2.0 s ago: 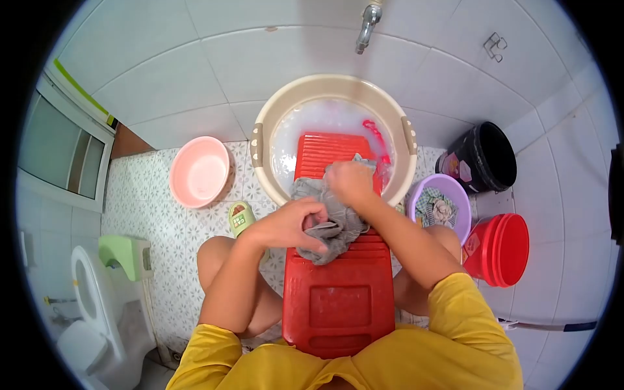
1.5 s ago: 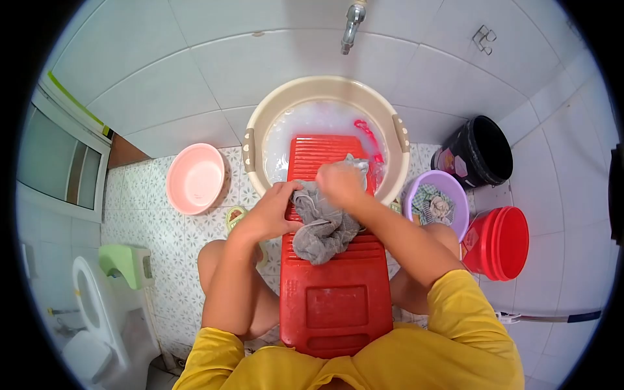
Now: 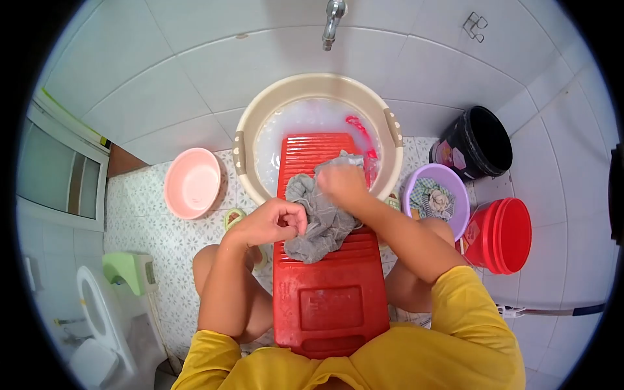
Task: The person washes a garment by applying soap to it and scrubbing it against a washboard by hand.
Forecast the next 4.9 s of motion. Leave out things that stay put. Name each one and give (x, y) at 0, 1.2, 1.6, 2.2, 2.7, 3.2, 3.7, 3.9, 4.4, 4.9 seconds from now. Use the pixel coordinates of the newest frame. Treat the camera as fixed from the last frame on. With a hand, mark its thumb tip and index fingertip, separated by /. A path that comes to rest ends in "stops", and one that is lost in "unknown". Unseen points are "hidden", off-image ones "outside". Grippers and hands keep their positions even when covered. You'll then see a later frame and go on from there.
gray checked garment: (320, 214) (348, 212) (326, 229) (320, 227) (326, 224) (326, 222) (326, 219) (325, 219) (328, 209) (321, 216)
thin yellow soap piece: hidden (383, 155) (344, 209) hidden hidden hidden hidden hidden hidden hidden
left hand: (292, 233)/(299, 233) (331, 215)/(339, 209) (308, 266)/(297, 253) (305, 247)/(291, 233) (304, 250)/(291, 245) (306, 248)/(293, 245) (307, 248)/(294, 244) (308, 247)/(294, 242) (293, 236)/(276, 236) (294, 237)/(285, 227)
right hand: (322, 175)/(328, 180) (377, 127)/(374, 142) (316, 174)/(328, 193) (302, 217)/(300, 203) (304, 194)/(309, 176) (312, 200)/(317, 184) (336, 226)/(329, 203) (348, 208)/(337, 188) (302, 229)/(297, 207) (338, 217)/(327, 201)

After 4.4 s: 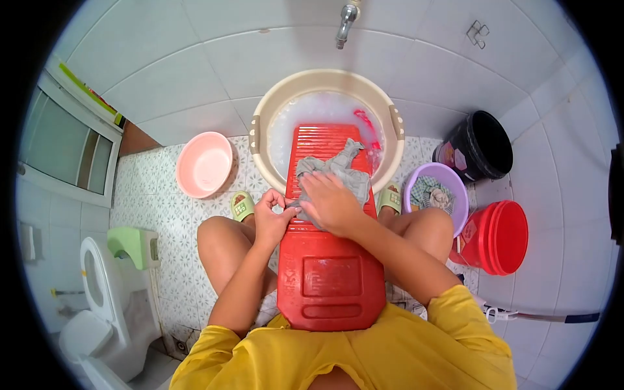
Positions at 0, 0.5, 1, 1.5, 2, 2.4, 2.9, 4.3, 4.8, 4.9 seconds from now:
left hand: (298, 209)/(283, 207) (299, 210)/(292, 200) (299, 209)/(294, 201) (302, 211)/(297, 201) (303, 212)/(298, 202) (302, 213)/(297, 202) (304, 213)/(299, 202) (310, 188)/(319, 177) (308, 188)/(315, 173) (306, 187)/(314, 172)
right hand: (307, 202)/(305, 181) (340, 190)/(331, 175) (315, 196)/(309, 190) (346, 218)/(338, 213) (339, 224)/(324, 218) (318, 202)/(306, 194) (304, 185)/(303, 167) (328, 195)/(333, 182) (319, 193)/(322, 177) (326, 176)/(330, 168)

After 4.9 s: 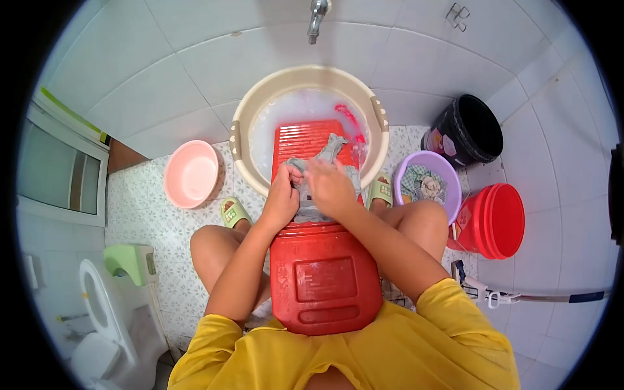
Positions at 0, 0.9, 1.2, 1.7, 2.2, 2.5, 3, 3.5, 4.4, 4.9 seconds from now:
gray checked garment: (320, 182) (308, 194) (308, 190) (308, 187) (305, 199) (307, 198) (303, 198) (305, 202) (321, 204) (324, 198)
thin yellow soap piece: hidden hidden (338, 139) (367, 169) hidden hidden hidden hidden hidden hidden
left hand: (290, 191)/(297, 174) (283, 214)/(291, 189) (292, 201)/(295, 187) (295, 168)/(300, 144) (294, 193)/(289, 178) (284, 226)/(279, 218) (289, 208)/(274, 189) (281, 206)/(277, 182) (322, 198)/(319, 168) (322, 204)/(317, 170)
right hand: (308, 178)/(312, 168) (324, 152)/(330, 156) (326, 127)/(330, 130) (337, 163)/(338, 154) (335, 206)/(331, 208) (330, 146)/(326, 147) (281, 197)/(281, 175) (295, 218)/(299, 184) (331, 178)/(325, 164) (336, 192)/(341, 181)

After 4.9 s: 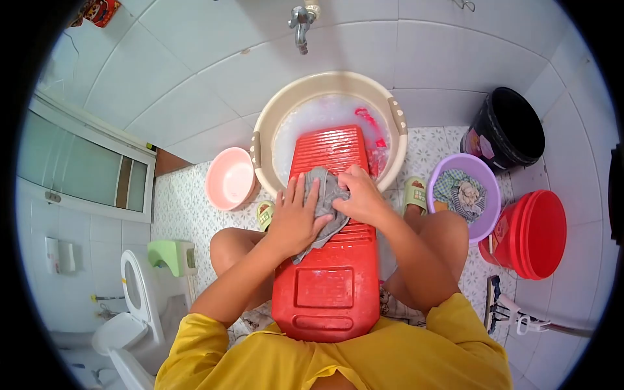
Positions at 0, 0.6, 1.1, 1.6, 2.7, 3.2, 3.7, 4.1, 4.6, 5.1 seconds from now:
gray checked garment: (324, 207) (319, 210) (321, 200) (315, 198) (321, 194) (321, 192) (316, 196) (317, 199) (308, 194) (305, 198)
left hand: (321, 213)/(315, 180) (324, 201)/(326, 173) (316, 217)/(322, 191) (314, 227)/(321, 199) (320, 173)/(320, 154) (304, 184)/(302, 170) (290, 196)/(285, 193) (284, 191)/(280, 188) (296, 195)/(295, 187) (294, 191)/(287, 189)
right hand: (337, 201)/(344, 190) (336, 200)/(344, 190) (338, 201)/(347, 191) (339, 197)/(348, 187) (340, 193)/(350, 184) (349, 179)/(360, 173) (313, 218)/(329, 202) (358, 195)/(363, 182) (328, 164)/(329, 156) (297, 159)/(308, 171)

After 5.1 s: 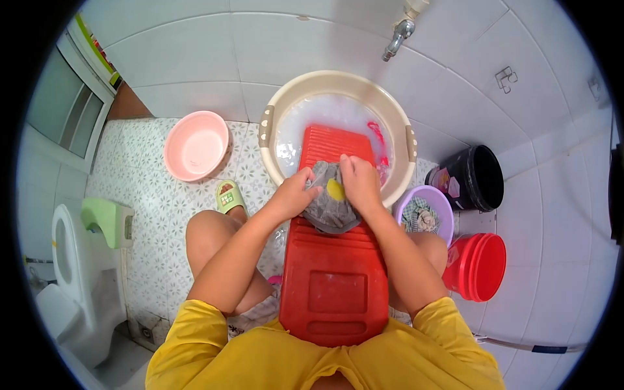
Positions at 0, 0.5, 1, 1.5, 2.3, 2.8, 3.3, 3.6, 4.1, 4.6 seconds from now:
gray checked garment: (331, 199) (333, 199) (333, 199) (338, 194) (328, 194) (338, 199) (343, 196) stops
thin yellow soap piece: (335, 189) (338, 184) (341, 180) (344, 175) (346, 193) (343, 199) hidden hidden hidden hidden
left hand: (320, 188)/(311, 184) (323, 194)/(316, 188) (321, 194)/(313, 188) (322, 193)/(315, 189) (291, 162)/(309, 164) (329, 180)/(336, 189) (347, 185)/(344, 172) (348, 203)/(353, 185) (342, 207)/(345, 189) (347, 192)/(344, 182)
right hand: (339, 157)/(340, 171) (329, 163)/(333, 175) (325, 165)/(331, 172) (356, 152)/(359, 157) (353, 196)/(364, 190) (351, 189)/(353, 179) (365, 189)/(369, 181) (366, 192)/(365, 183) stops

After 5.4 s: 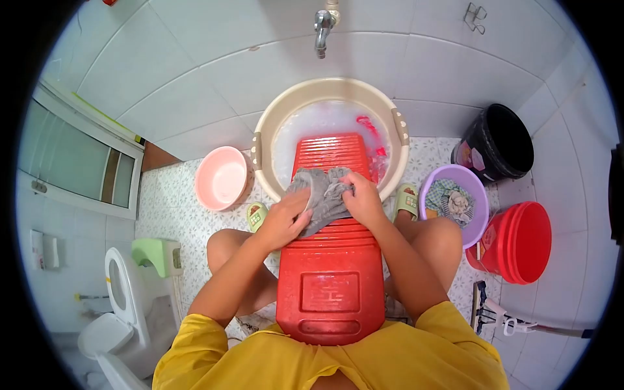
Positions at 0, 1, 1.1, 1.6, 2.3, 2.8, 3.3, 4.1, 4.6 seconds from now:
gray checked garment: (321, 199) (316, 199) (317, 200) (324, 197) (307, 192) stops
thin yellow soap piece: hidden (297, 215) (301, 208) hidden hidden (318, 182) (311, 185) (320, 182) (315, 178)
left hand: (308, 214)/(313, 197) (285, 215)/(289, 211) (292, 203)/(297, 203) (312, 194)/(314, 182) (274, 172)/(291, 167) (272, 171)/(291, 166) (309, 199)/(308, 172) (288, 182)/(302, 171) (293, 188)/(294, 170)
right hand: (347, 191)/(345, 183) (348, 192)/(345, 183) (348, 192)/(345, 183) (347, 191)/(346, 184) (300, 196)/(293, 181) (320, 174)/(325, 163) (313, 169)/(319, 165) (319, 171)/(325, 166) (317, 177)/(319, 161)

